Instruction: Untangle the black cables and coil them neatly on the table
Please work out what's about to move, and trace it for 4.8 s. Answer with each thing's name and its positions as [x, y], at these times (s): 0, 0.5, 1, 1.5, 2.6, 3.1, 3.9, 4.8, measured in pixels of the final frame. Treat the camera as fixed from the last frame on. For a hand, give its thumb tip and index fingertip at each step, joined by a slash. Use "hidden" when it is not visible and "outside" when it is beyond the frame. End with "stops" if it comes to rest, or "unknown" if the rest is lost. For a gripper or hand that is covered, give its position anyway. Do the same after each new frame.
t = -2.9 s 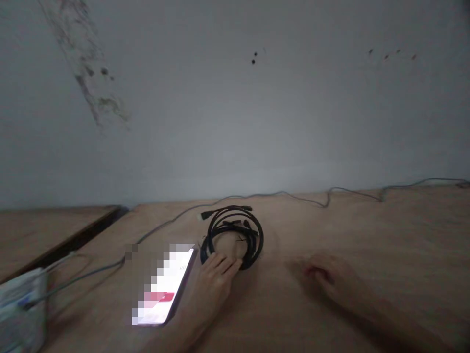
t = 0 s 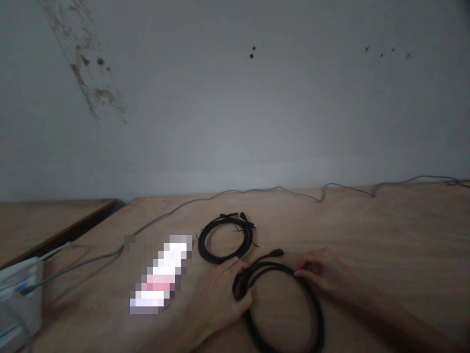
black HDMI cable coil: [283, 308] [275, 302] [275, 303] [275, 303] [274, 303] [275, 300] [275, 301] [282, 313]
left hand: [249, 289]/[251, 272] [242, 279]/[248, 263] [244, 279]/[249, 265] [244, 279]/[249, 263] [245, 279]/[251, 264] [244, 278]/[250, 263] [242, 278]/[242, 271] [247, 271]/[240, 279]
right hand: [295, 270]/[297, 278] [288, 273]/[296, 271] [293, 264]/[295, 272] [294, 264]/[298, 271] [292, 264]/[289, 266] [293, 263]/[291, 268] [306, 256]/[307, 261] [298, 281]/[296, 281]

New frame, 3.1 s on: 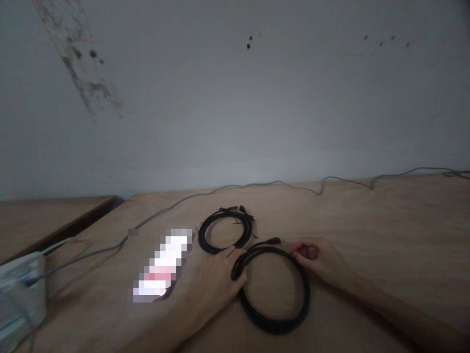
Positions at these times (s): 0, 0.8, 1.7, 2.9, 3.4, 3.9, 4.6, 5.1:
black HDMI cable coil: [274, 288] [274, 289] [281, 299] [276, 299] [278, 299] [265, 295] [262, 290] [267, 298]
left hand: [244, 268]/[249, 254] [241, 268]/[241, 262] [246, 261]/[239, 269] [244, 263]/[239, 272] [246, 266]/[246, 270] [255, 288]/[256, 275] [251, 278]/[245, 276] [246, 271]/[247, 277]
right hand: [291, 252]/[290, 257] [304, 246]/[305, 251] [296, 269]/[294, 269] [289, 268]/[279, 255] [290, 270]/[288, 266] [291, 263]/[296, 276] [292, 258]/[281, 265] [293, 262]/[281, 265]

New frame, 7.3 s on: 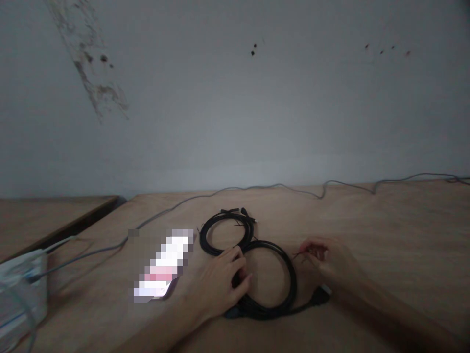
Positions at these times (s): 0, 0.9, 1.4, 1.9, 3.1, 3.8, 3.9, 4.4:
black HDMI cable coil: [265, 280] [264, 280] [275, 280] [276, 281] [281, 276] [280, 265] [279, 264] [277, 259]
left hand: [248, 277]/[242, 281] [239, 264]/[231, 275] [245, 266]/[240, 275] [244, 263]/[239, 274] [226, 254]/[231, 249] [223, 252]/[230, 248] [224, 252]/[230, 248] [227, 251]/[232, 247]
right hand: [304, 250]/[300, 254] [304, 260]/[296, 263] [295, 261]/[290, 260] [284, 254]/[282, 249] [285, 247]/[275, 246] [285, 233]/[285, 240] [286, 233]/[284, 239] [301, 238]/[292, 239]

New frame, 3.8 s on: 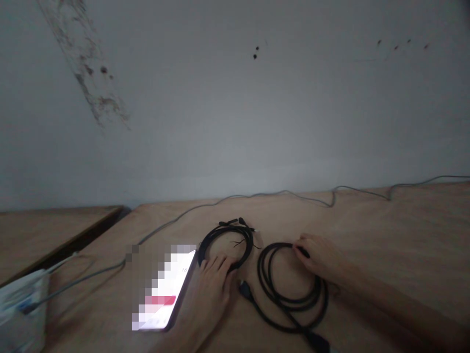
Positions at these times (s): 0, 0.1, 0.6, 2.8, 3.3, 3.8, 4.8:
black HDMI cable coil: [292, 283] [291, 282] [288, 278] [289, 278] [290, 276] [296, 268] [296, 254]
left hand: [230, 271]/[237, 264] [231, 270]/[237, 265] [234, 270]/[239, 264] [235, 273]/[240, 267] [237, 271]/[241, 265] [234, 264]/[240, 257] [231, 271]/[246, 259]
right hand: [297, 248]/[296, 254] [297, 248]/[295, 253] [314, 254]/[304, 255] [331, 299]/[325, 293] [325, 289]/[315, 287] [321, 290]/[316, 284] [315, 279]/[307, 266]

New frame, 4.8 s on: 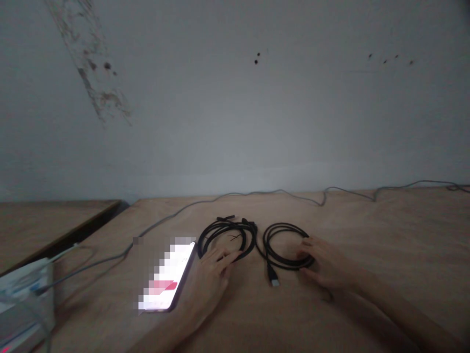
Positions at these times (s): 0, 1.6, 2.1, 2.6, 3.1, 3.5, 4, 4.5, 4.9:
thick black cable coil: [229, 242] [232, 249] [236, 254] [243, 264] [242, 264] [242, 268] [269, 306] [277, 311] [278, 312]
left hand: [228, 262]/[242, 251] [243, 271]/[248, 261] [243, 279]/[257, 268] [232, 249]/[235, 245] [228, 250]/[231, 249] [227, 245]/[232, 239] [241, 265]/[237, 273] [244, 271]/[234, 286] [247, 275]/[250, 251]
right hand: [303, 269]/[297, 259] [315, 258]/[301, 258] [297, 264]/[286, 265] [298, 277]/[271, 260] [300, 283]/[270, 262] [296, 282]/[270, 264] [287, 274]/[283, 268] [291, 276]/[285, 271] [294, 279]/[287, 269]

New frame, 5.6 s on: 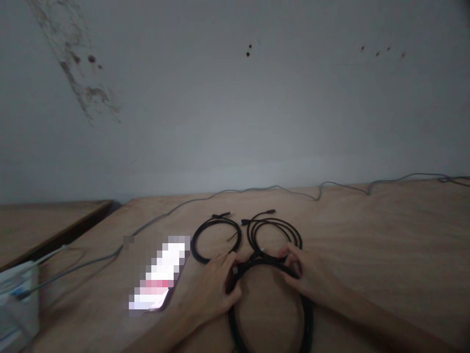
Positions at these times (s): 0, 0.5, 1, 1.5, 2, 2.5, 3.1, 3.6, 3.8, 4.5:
left hand: [236, 283]/[243, 266] [234, 283]/[244, 263] [233, 284]/[244, 265] [233, 284]/[247, 264] [235, 282]/[244, 265] [243, 275]/[247, 263] [248, 264]/[247, 265] stops
right hand: [282, 273]/[277, 263] [284, 277]/[284, 268] [285, 276]/[282, 271] [285, 273]/[275, 261] [287, 268]/[280, 263] [290, 262]/[286, 261] [290, 267]/[283, 261] [285, 264]/[283, 266] [286, 263]/[284, 263] [290, 260]/[289, 260]

